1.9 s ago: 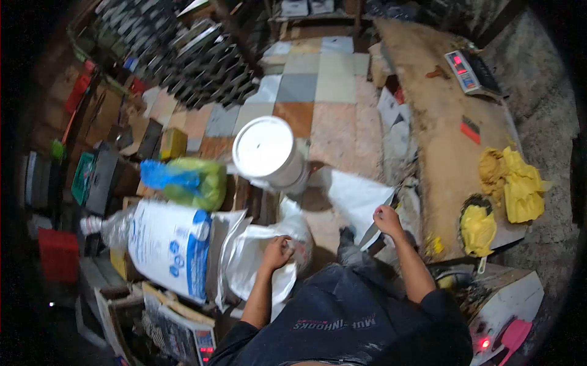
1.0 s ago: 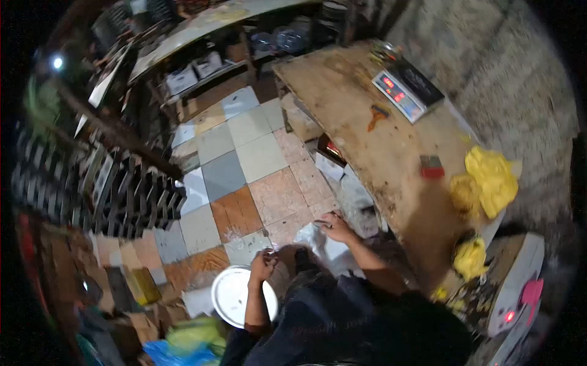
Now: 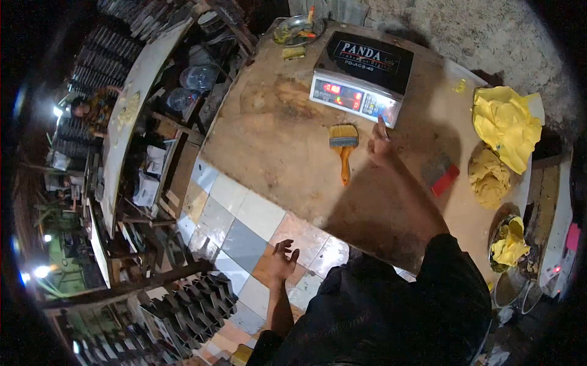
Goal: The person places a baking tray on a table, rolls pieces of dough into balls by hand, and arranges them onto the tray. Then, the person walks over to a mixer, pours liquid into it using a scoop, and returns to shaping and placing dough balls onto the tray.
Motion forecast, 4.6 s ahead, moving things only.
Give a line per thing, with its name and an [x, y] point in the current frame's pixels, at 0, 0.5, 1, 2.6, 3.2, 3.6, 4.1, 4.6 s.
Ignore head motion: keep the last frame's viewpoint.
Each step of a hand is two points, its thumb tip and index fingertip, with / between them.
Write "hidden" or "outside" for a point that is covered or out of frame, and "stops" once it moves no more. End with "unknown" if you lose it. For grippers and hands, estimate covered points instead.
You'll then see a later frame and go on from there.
orange-handled brush: [344, 148] [344, 148] [293, 119] [288, 90] hidden hidden hidden hidden
red-handled dough scraper: [442, 177] [445, 173] [379, 155] [338, 130] hidden hidden hidden hidden
left hand: [297, 249]/[291, 240] [350, 169]/[332, 147] [295, 132]/[293, 127] [226, 267]/[227, 266] [217, 278]/[219, 279] [190, 288]/[195, 289] [154, 323]/[156, 322] [154, 319]/[156, 317]
right hand: [371, 139]/[373, 125] [429, 165]/[443, 160] [376, 164]/[386, 153] [315, 138]/[322, 127] [178, 193]/[174, 188] [203, 175]/[207, 173] [147, 200]/[148, 197] [169, 179]/[171, 178]

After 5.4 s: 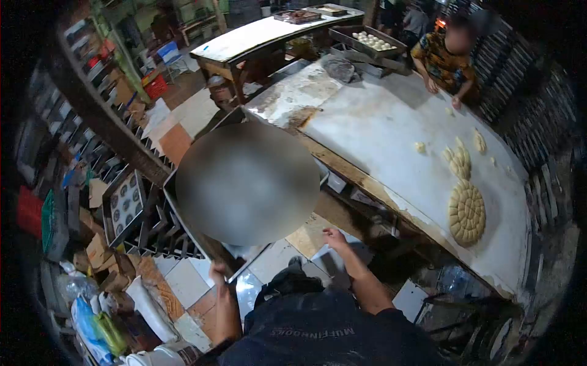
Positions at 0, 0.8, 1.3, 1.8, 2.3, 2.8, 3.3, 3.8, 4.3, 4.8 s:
square metal baking tray: [246, 190] [292, 108] [302, 98] stops
small dough ball: hidden hidden hidden hidden [462, 182] [387, 151] [375, 142] [391, 149] [387, 150] [380, 145]
small dough ball: hidden hidden hidden hidden [460, 232] [407, 194] [402, 167] [424, 175] [424, 178] [418, 174]
left hand: [215, 262]/[217, 262] [282, 131]/[276, 130] [354, 106]/[352, 103] [460, 191]/[459, 183] [459, 192]/[453, 190] [387, 153]/[389, 158] [369, 143]/[369, 138] [390, 156]/[391, 148] [387, 149]/[387, 149] [380, 153]/[385, 147]
right hand: [324, 233]/[323, 230] [443, 243]/[433, 240] [453, 219]/[454, 220] [459, 229]/[464, 235] [460, 232]/[462, 234] [409, 188]/[408, 189] [408, 167]/[412, 171] [419, 176]/[422, 176] [421, 177]/[423, 175] [418, 171]/[419, 170]

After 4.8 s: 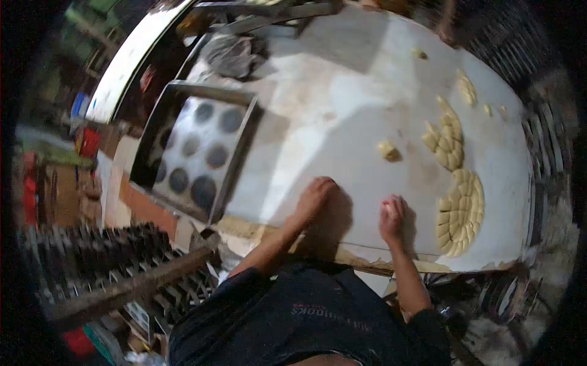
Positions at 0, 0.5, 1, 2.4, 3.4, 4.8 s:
small dough ball: [322, 189] [201, 205] hidden [208, 206] stops
small dough ball: [390, 208] [234, 194] hidden [217, 186] stops
small dough ball: hidden hidden hidden [366, 239] [353, 208] [329, 199]
small dough ball: hidden hidden hidden [373, 249] [413, 228] [402, 204]
left hand: [327, 192]/[331, 179] [205, 204]/[190, 183] [248, 181]/[227, 158] [373, 243]/[377, 239] [362, 205]/[358, 197] [329, 194]/[334, 184]
right hand: [389, 202]/[391, 200] [223, 199]/[221, 187] [379, 215]/[381, 214] [391, 259]/[393, 247] [422, 234]/[426, 228] [398, 196]/[400, 193]

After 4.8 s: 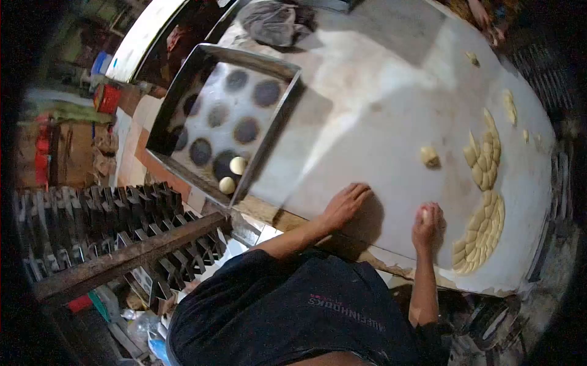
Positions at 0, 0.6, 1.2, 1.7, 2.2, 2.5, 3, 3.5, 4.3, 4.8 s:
small dough ball: [357, 197] [247, 143] hidden hidden [252, 144] stops
small dough ball: [427, 215] [255, 123] hidden hidden [262, 120] stops
small dough ball: hidden hidden hidden [448, 245] [397, 234] [357, 198] [387, 179] [389, 186] [320, 149] [269, 102]
small dough ball: hidden hidden hidden [448, 253] [397, 238] [402, 223] [429, 220] [420, 219] [436, 230] [282, 85]
left hand: [359, 193]/[366, 183] [249, 148]/[230, 119] [439, 241]/[446, 233] [461, 253]/[459, 251] [408, 244]/[412, 237] [366, 208]/[368, 196] [402, 190]/[400, 174] [404, 191]/[407, 187] [319, 152]/[318, 134] [270, 109]/[254, 78]
right hand: [425, 207]/[428, 205] [247, 130]/[246, 116] [444, 268]/[446, 265] [459, 266]/[457, 264] [412, 252]/[405, 244] [412, 234]/[418, 232] [433, 224]/[438, 224] [430, 222]/[435, 220] [435, 215]/[435, 216] [283, 94]/[281, 84]

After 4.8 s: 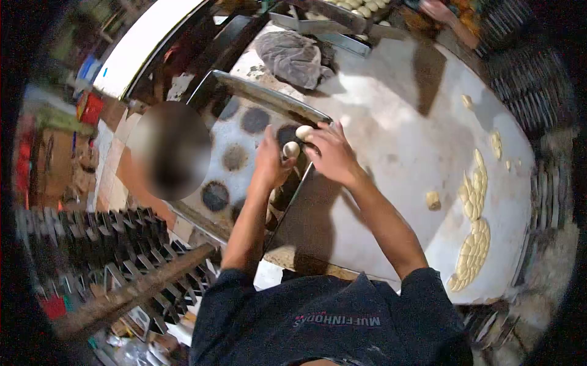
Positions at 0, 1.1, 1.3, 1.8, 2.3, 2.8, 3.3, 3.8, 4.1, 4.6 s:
small dough ball: hidden [455, 280] [445, 280] [398, 261] [406, 227] [401, 228] [400, 225] [231, 228] [233, 224] [237, 218]
small dough ball: hidden [447, 279] [437, 278] [431, 280] [433, 250] [425, 249] [434, 245] [370, 229] [243, 200] [245, 197]
left hand: [296, 159]/[280, 126] [463, 281]/[457, 279] [449, 285]/[449, 279] [407, 265]/[406, 256] [416, 235]/[416, 223] [404, 227]/[407, 224] [403, 225]/[408, 218] [245, 219]/[236, 208] [235, 219]/[224, 205] [397, 236]/[400, 225]
right hand: [316, 148]/[314, 138] [459, 288]/[455, 284] [450, 288]/[445, 282] [439, 288]/[442, 284] [440, 252]/[444, 250] [435, 249]/[438, 248] [441, 242]/[442, 242] [368, 236]/[365, 228] [240, 220]/[237, 206] [428, 261]/[432, 256]

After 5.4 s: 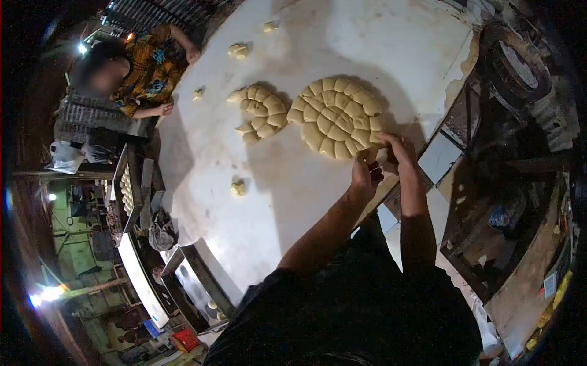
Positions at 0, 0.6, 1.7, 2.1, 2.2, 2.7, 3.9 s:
small dough ball: [368, 156] [301, 248] [242, 261] [246, 261] [226, 259] [207, 289] [203, 291]
small dough ball: [381, 140] [327, 222] [302, 192] [300, 192] [290, 176] [289, 208] [197, 282]
left hand: [365, 147]/[372, 149] [301, 245]/[301, 245] [250, 252]/[245, 248] [246, 253]/[243, 250] [231, 250]/[228, 247] [207, 290]/[203, 287] [318, 153]/[313, 149]
right hand: [380, 132]/[382, 132] [320, 233]/[324, 223] [283, 201]/[282, 198] [282, 195]/[281, 192] [272, 182]/[272, 178] [268, 209]/[275, 209] [330, 183]/[326, 182]

